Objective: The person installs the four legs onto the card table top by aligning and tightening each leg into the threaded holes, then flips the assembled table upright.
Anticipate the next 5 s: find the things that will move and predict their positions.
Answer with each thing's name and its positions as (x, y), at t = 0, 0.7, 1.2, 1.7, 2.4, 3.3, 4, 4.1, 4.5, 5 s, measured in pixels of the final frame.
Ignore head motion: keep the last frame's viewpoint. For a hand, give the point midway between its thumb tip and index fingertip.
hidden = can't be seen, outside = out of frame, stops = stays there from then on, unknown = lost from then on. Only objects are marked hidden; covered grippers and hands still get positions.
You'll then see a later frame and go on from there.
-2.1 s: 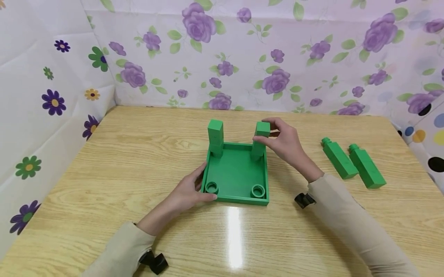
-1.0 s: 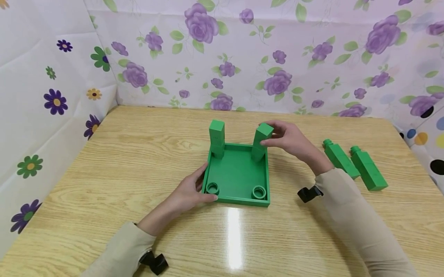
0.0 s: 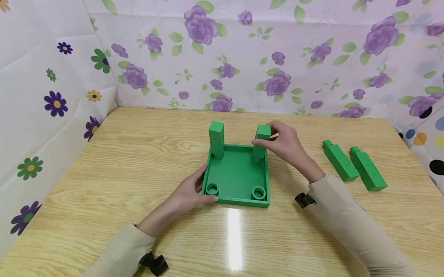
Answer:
green table leg: (341, 161) (341, 161) (341, 161) (341, 161) (341, 161) (341, 161) (340, 159) (340, 159) (336, 158) (333, 153)
right hand: (254, 137) (258, 132) (257, 133) (258, 133) (260, 132) (337, 152) (338, 164) (338, 165) (336, 160) (333, 155)

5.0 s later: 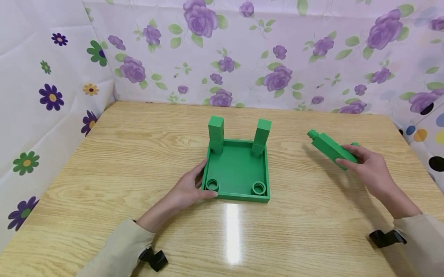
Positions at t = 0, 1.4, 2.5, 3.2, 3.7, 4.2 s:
green table leg: (334, 150) (278, 139) (226, 155) (213, 172) stops
right hand: (333, 151) (284, 139) (224, 142) (204, 163) (205, 164) (208, 159)

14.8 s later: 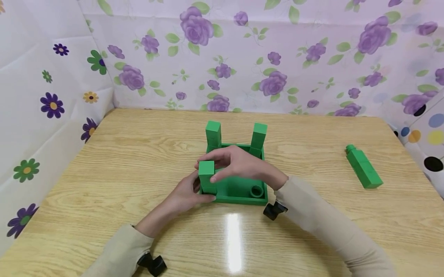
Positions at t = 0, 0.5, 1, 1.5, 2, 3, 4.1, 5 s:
green table leg: (364, 167) (364, 167) (364, 167) (364, 167) (364, 167) (361, 167) (354, 166) (344, 143)
right hand: (202, 171) (202, 171) (202, 170) (208, 171) (258, 159) (361, 164) (358, 173) (350, 146)

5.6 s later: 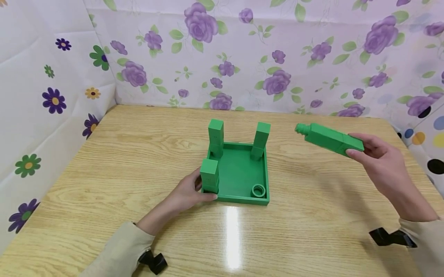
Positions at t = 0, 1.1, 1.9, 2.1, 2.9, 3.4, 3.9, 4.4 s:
green table leg: (331, 139) (280, 159) (265, 177) (264, 179) (264, 177) (261, 177) stops
right hand: (340, 143) (286, 144) (262, 167) (261, 170) (261, 170) (256, 172) (257, 171) (258, 167)

